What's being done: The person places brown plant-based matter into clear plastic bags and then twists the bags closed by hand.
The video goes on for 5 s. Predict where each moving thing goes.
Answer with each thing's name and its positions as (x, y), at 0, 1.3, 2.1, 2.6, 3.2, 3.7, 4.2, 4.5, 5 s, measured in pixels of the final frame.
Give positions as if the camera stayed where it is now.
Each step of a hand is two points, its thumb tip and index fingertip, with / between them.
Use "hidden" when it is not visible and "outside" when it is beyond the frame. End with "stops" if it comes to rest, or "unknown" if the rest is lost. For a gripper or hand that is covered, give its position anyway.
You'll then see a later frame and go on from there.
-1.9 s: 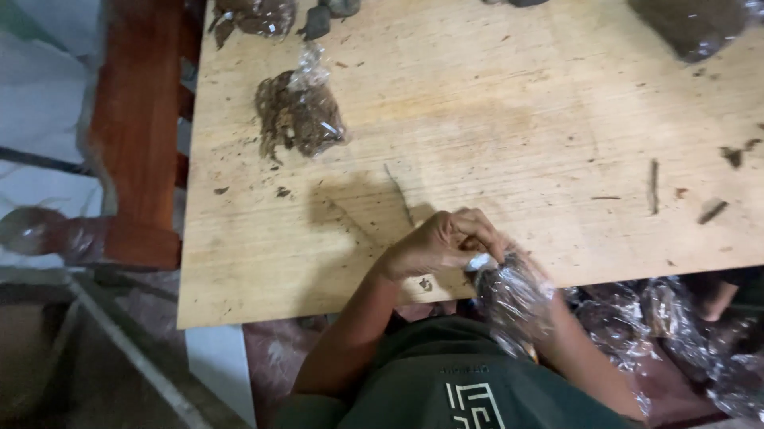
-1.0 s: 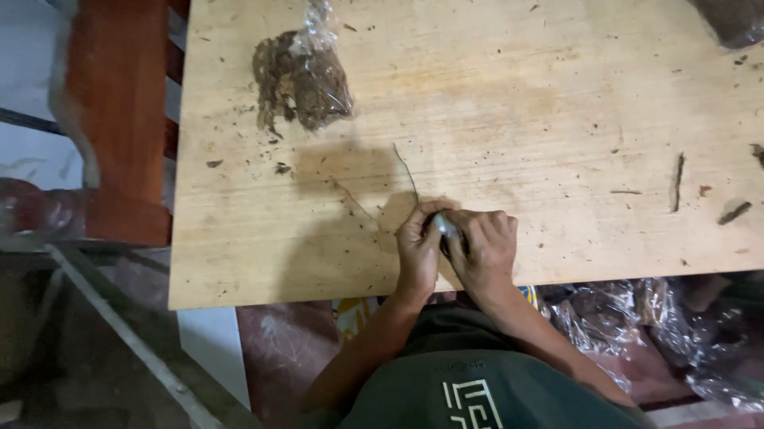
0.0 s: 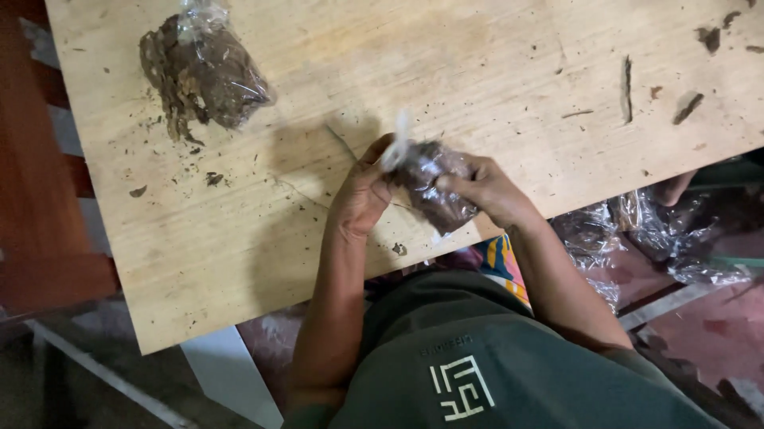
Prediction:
clear plastic bag of brown leaves: (436, 186) (429, 190) (421, 216) (438, 221) (465, 249) (460, 259) (449, 260) (431, 256) (418, 269)
left hand: (390, 156)/(390, 135) (420, 175)/(428, 184) (416, 182)/(419, 190) (426, 189)/(432, 197) (469, 238)/(471, 219) (457, 248)/(467, 239) (463, 236)/(475, 244) (446, 227)/(459, 247) (445, 252)/(450, 239)
right hand: (434, 186)/(433, 173) (431, 185)/(438, 185) (480, 51)/(468, 65) (419, 172)/(401, 179) (432, 220)/(413, 213) (423, 206)/(414, 233) (503, 157)/(486, 144) (505, 155)/(489, 147) (430, 296)/(387, 230)

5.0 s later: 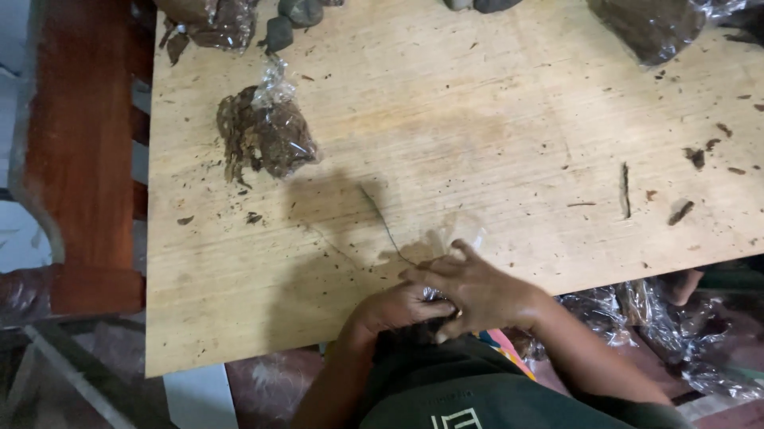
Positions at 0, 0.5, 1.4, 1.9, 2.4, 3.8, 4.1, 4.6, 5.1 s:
clear plastic bag of brown leaves: (427, 317) (435, 320) (421, 279) (420, 293) (423, 295) (426, 309) (427, 309) (435, 323) (392, 327)
left hand: (454, 304)/(460, 293) (450, 296)/(450, 311) (404, 217)/(417, 247) (405, 223)/(412, 252) (411, 232)/(421, 258) (425, 247)/(429, 280) (443, 259)/(450, 290) (469, 282)/(454, 314) (415, 284)/(410, 318)
right hand: (436, 345)/(403, 276) (468, 248)/(469, 252) (410, 279)/(424, 288) (406, 281)/(417, 294) (407, 294)/(416, 266) (409, 298)/(414, 284) (454, 272)/(425, 245) (488, 212)/(476, 227) (673, 163)/(673, 161)

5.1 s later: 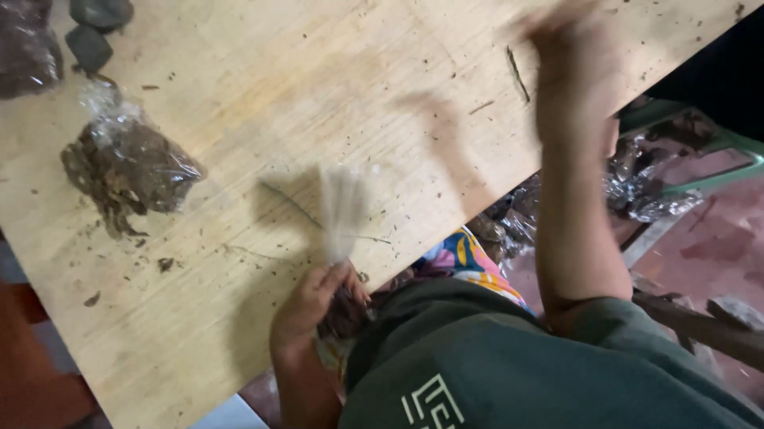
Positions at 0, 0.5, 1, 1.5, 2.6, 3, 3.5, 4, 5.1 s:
clear plastic bag of brown leaves: (343, 312) (368, 310) (374, 291) (398, 231) (319, 242) (348, 213) (346, 203) (346, 212) (305, 151)
left hand: (347, 260)/(357, 294) (391, 270)/(392, 282) (384, 252)/(392, 284) (358, 176)/(360, 163) (333, 234)/(328, 226) (327, 205)/(321, 196) (328, 201)/(324, 193) (327, 208)/(318, 203) (313, 152)/(282, 142)
right hand: (536, 28)/(534, 25) (392, 310)/(355, 254) (397, 237)/(401, 248) (393, 205)/(372, 218) (348, 210)/(339, 207) (329, 200)/(320, 196) (344, 211)/(338, 164) (342, 225)/(336, 176) (420, 103)/(419, 88)

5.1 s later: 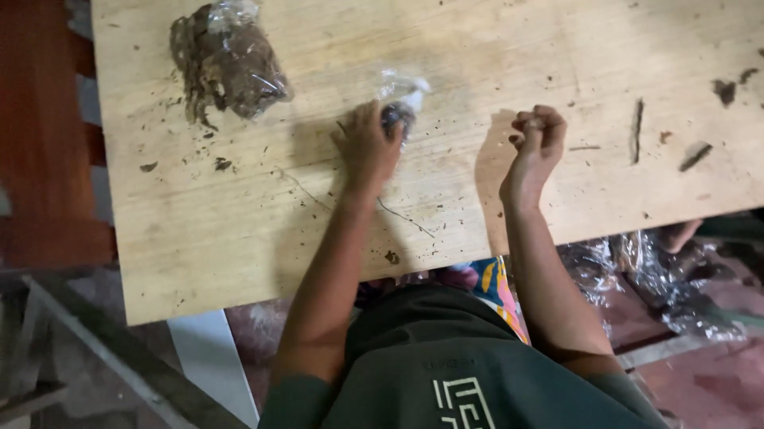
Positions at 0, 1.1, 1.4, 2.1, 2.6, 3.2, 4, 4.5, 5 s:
clear plastic bag of brown leaves: (394, 122) (378, 137) (382, 135) (386, 136) (389, 137) (385, 139) hidden hidden (407, 132)
left hand: (401, 126)/(377, 104) (419, 140)/(387, 102) (424, 135)/(391, 99) (425, 141)/(394, 105) (426, 144)/(395, 103) (417, 146)/(384, 110) unknown
right hand: (528, 125)/(535, 110) (412, 115)/(404, 105) (463, 86)/(459, 81) (417, 114)/(408, 98) (508, 196)/(503, 172) (517, 354)/(525, 347) (406, 161)/(365, 130) unknown

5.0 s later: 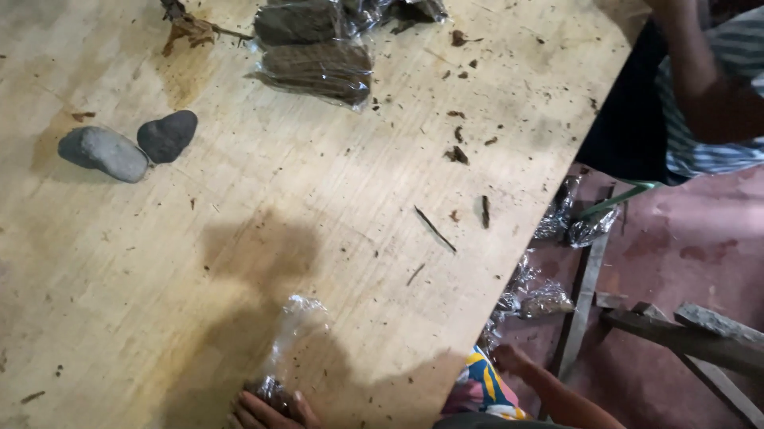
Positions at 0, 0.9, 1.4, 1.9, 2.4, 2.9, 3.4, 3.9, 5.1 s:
clear plastic bag of brown leaves: (270, 400) (255, 409) (247, 422) outside outside outside outside outside outside
left hand: (297, 393)/(243, 395) (293, 377)/(239, 382) (271, 396)/(218, 394) (277, 419)/(249, 411) outside outside outside outside outside
right hand: (490, 359)/(490, 364) (504, 249)/(495, 243) (505, 256)/(490, 254) (576, 219)/(577, 208) outside (295, 345)/(292, 341) outside (294, 366)/(289, 372) (358, 282)/(339, 280)

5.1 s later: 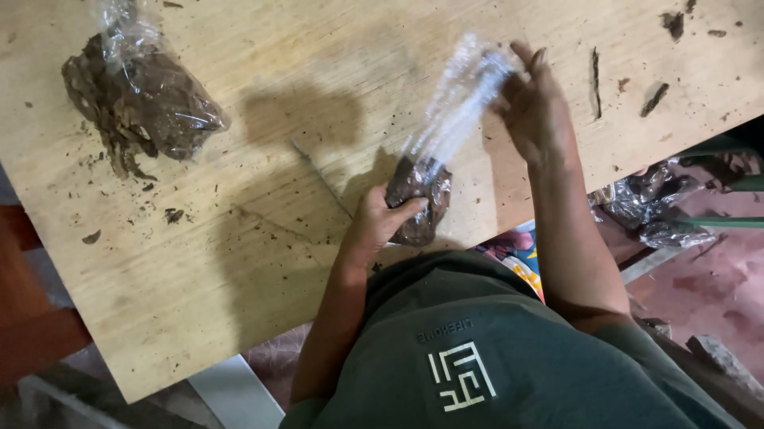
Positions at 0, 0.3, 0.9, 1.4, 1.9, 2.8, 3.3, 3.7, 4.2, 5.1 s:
clear plastic bag of brown leaves: (419, 200) (433, 190) (418, 167) (407, 164) (413, 169) (397, 170) (416, 176) (425, 189) (411, 214) (416, 217)
left hand: (431, 209)/(421, 206) (443, 198)/(436, 189) (390, 159)/(391, 158) (384, 159)/(387, 159) (394, 160)/(400, 160) (374, 163)/(386, 166) (386, 175)/(385, 171) (406, 199)/(397, 194) (428, 234)/(423, 227) (435, 220)/(433, 210)
right hand: (528, 63)/(504, 58) (444, 143)/(436, 146) (457, 128)/(441, 137) (454, 134)/(442, 116) (428, 154)/(424, 143) (407, 155)/(403, 154) (416, 154)/(414, 158) (421, 163)/(421, 168) (396, 205)/(396, 198) (408, 188)/(400, 187)

